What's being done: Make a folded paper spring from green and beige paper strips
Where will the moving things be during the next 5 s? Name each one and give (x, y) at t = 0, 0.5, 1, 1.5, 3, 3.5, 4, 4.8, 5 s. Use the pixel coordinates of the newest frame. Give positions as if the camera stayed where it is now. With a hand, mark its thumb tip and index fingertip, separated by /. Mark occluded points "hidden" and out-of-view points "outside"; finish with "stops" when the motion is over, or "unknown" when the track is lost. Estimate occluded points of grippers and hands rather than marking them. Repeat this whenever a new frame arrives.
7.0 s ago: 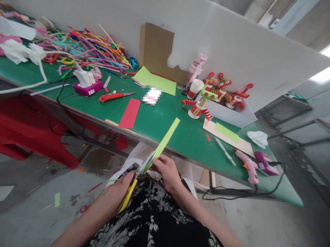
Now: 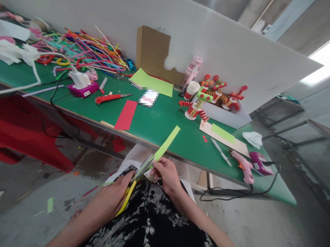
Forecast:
long green paper strip: (158, 154) (158, 155) (158, 155) (158, 155) (156, 157) (156, 158) (156, 158) stops

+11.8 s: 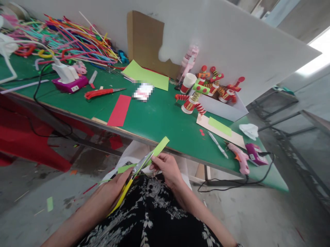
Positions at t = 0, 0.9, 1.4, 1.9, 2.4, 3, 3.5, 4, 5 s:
long green paper strip: (146, 162) (144, 163) (144, 164) (144, 163) (143, 163) (142, 163) (141, 162) stops

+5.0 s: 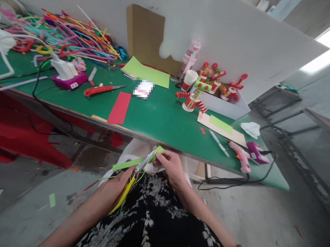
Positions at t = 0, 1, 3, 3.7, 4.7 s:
scissors with red and yellow handles: (134, 176) (135, 175) (128, 131) (160, 106) (160, 106)
long green paper strip: (139, 161) (138, 161) (230, 186) (210, 147) (184, 140)
left hand: (128, 188)/(136, 166) (130, 184)/(137, 164) (128, 142)/(134, 133) (206, 135)/(202, 134) (175, 115)/(173, 110)
right hand: (155, 152)/(154, 158) (151, 154)/(150, 163) (256, 183)/(236, 182) (245, 140)/(228, 147) (212, 127)/(212, 132)

